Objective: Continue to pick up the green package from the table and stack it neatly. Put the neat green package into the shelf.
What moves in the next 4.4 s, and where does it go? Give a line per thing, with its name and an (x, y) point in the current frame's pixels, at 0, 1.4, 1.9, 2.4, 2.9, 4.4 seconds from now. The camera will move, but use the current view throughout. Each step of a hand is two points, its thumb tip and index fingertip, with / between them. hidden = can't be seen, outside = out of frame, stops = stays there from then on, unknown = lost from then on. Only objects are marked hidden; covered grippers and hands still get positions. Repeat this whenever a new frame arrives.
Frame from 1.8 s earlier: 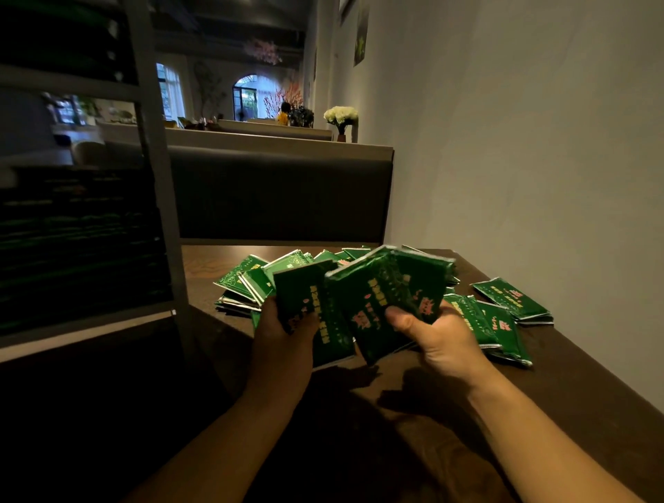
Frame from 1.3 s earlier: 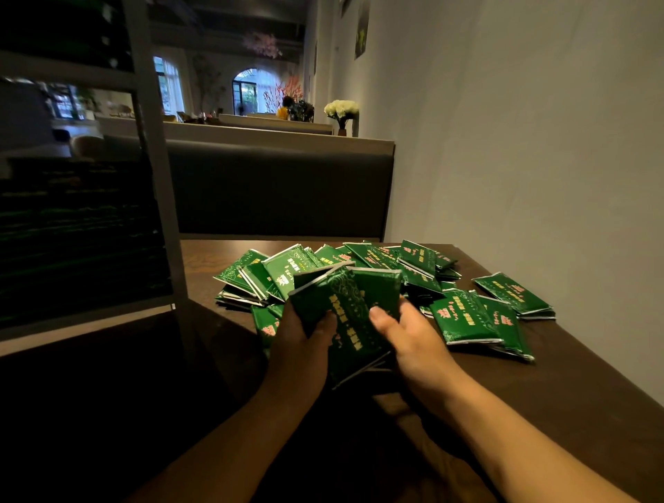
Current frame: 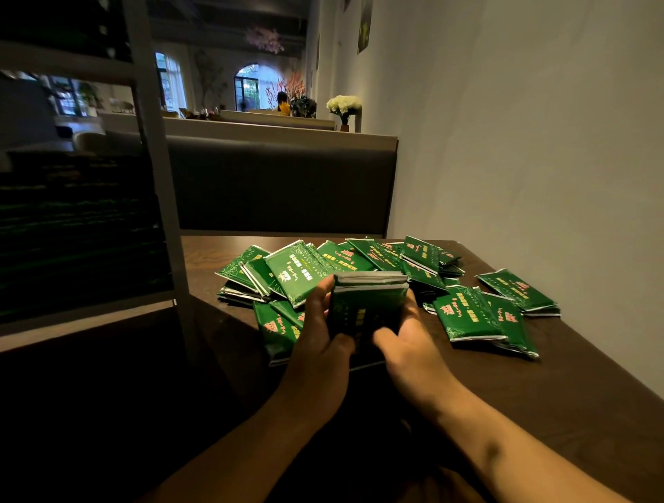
stack of green packets: (367, 311) (204, 260) hidden outside outside hidden
left hand: (351, 328)/(347, 271) (214, 264)/(223, 250) unknown
right hand: (369, 329)/(367, 286) (273, 277)/(255, 250) outside outside outside (455, 319)/(500, 295)

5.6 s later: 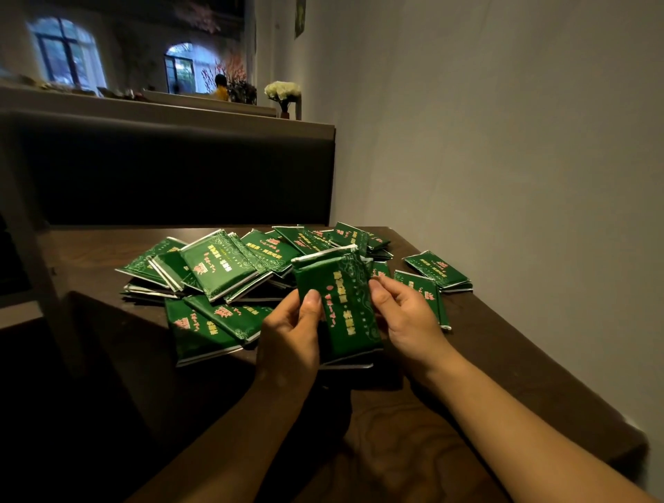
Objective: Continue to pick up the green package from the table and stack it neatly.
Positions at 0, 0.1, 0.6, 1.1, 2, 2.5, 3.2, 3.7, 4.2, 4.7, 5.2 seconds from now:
stack of green packets: (336, 306) (337, 305) (347, 310) (343, 312) (337, 322) (334, 317) (276, 283) (336, 297) (345, 302) stops
left hand: (309, 291)/(330, 296) (308, 290)/(329, 306) (306, 289)/(325, 295) (343, 313)/(340, 290) (334, 316)/(337, 303) (327, 299)/(326, 294) (281, 281)/(235, 261) (336, 292)/(306, 260) (335, 323)/(309, 268) (338, 310)/(315, 262) (331, 310)/(325, 282)
right hand: (369, 282)/(351, 280) (370, 280)/(357, 284) (386, 273)/(369, 273) (375, 280)/(371, 282) (425, 297)/(441, 274) (374, 299)/(371, 281) (381, 284)/(377, 270) (357, 306)/(356, 295) (352, 313)/(350, 283) (346, 324)/(347, 288) (348, 330)/(348, 289)

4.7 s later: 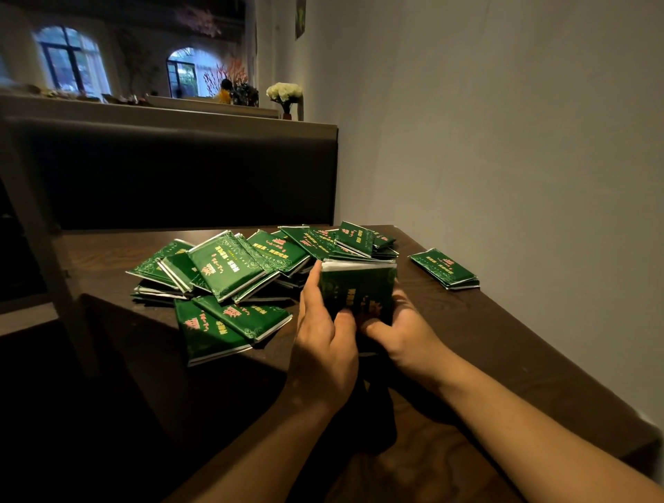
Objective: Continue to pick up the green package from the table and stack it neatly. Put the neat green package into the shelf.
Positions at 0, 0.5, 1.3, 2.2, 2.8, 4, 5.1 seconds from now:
stack of green packets: (357, 299) (353, 300) (320, 287) hidden hidden hidden hidden
left hand: (346, 309)/(322, 261) (339, 309)/(332, 281) (312, 275)/(317, 283) unknown
right hand: (354, 322)/(354, 286) (356, 328)/(355, 287) (344, 271)/(365, 254) unknown

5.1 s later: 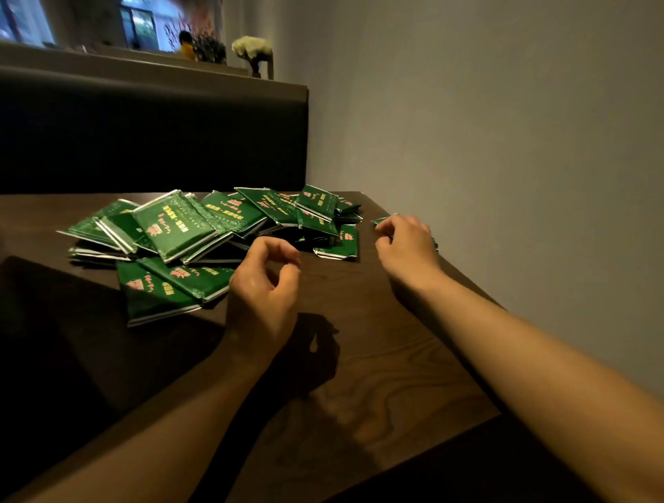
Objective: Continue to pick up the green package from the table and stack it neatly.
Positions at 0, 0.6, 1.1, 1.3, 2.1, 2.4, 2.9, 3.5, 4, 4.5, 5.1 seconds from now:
stack of green packets: (386, 222) (377, 217) (345, 238) (191, 191) (98, 163) (149, 205) (211, 220) (162, 211) (102, 174) (87, 163) (122, 200)
left hand: (293, 262)/(300, 259) (298, 268)/(301, 267) (295, 274)/(297, 269) (297, 266)/(294, 256) (193, 236)/(148, 230) (212, 224)/(197, 224) (249, 253)/(206, 235) (223, 252)/(214, 242) (243, 254)/(235, 235) (268, 267)/(247, 235) (249, 274)/(221, 232)
right hand: (383, 234)/(377, 226) (383, 236)/(404, 222) (376, 273)/(387, 252) (351, 263)/(347, 249) (301, 199)/(300, 190) (251, 233)/(247, 218) (330, 228)/(315, 220) (314, 231)/(312, 209) (324, 205)/(305, 184) (294, 203)/(282, 190) (272, 233)/(251, 221)

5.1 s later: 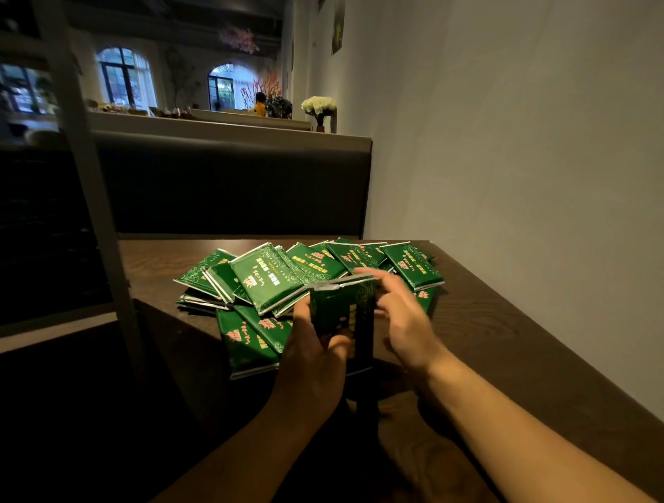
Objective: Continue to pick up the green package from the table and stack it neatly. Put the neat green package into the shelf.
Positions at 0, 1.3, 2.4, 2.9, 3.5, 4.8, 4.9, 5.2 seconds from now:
stack of green packets: (343, 316) (347, 322) (347, 309) (340, 308) (329, 262) hidden hidden hidden
left hand: (343, 334)/(316, 289) (350, 326)/(343, 308) (348, 336)/(325, 280) (338, 328)/(312, 288) (332, 266)/(318, 258) unknown
right hand: (368, 294)/(346, 280) (389, 275)/(384, 265) (346, 325)/(341, 284) (343, 331)/(341, 298) (349, 250)/(399, 213) unknown

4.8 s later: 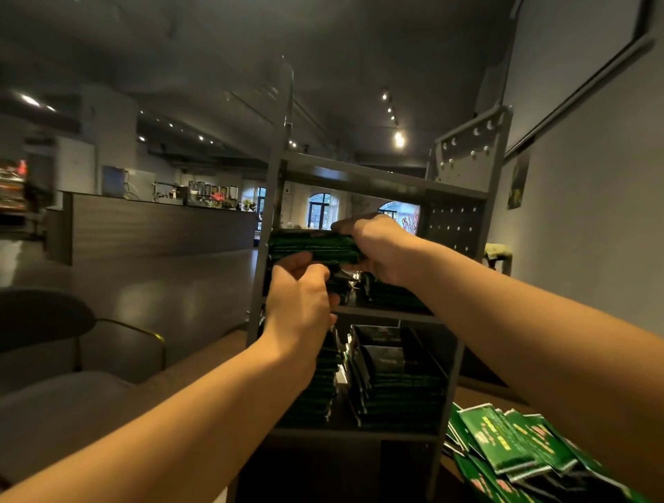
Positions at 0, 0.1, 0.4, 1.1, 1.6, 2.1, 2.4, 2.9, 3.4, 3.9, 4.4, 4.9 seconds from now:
green packet: (587, 449) (587, 449) (587, 449) (587, 449) (587, 449) (587, 449) (587, 449) (586, 444) (554, 483) (487, 444) (518, 473) (546, 497)
small bunch of green packets: (496, 438) (496, 438) (496, 438) (496, 438) (496, 438) (496, 438) (496, 438) (496, 438) (496, 438) (513, 433) (550, 487) (597, 499)
left hand: (320, 265)/(320, 256) (315, 265)/(315, 258) (314, 267)/(316, 265) (325, 261)/(326, 251) (491, 380)/(500, 364) (580, 500)/(604, 501) (550, 484)/(565, 483) (546, 482)/(556, 479) (546, 470)/(534, 440) (481, 438)/(467, 420) (506, 457)/(504, 445) (548, 480)/(526, 448)
right hand: (335, 227)/(333, 233) (329, 240)/(332, 248) (335, 241)/(336, 244) (354, 242)/(335, 234) (511, 401)/(493, 394) outside outside/(596, 495) (616, 473)/(606, 455) (565, 455)/(560, 454) (502, 437)/(518, 420) (543, 497)/(533, 474) outside/(567, 495)

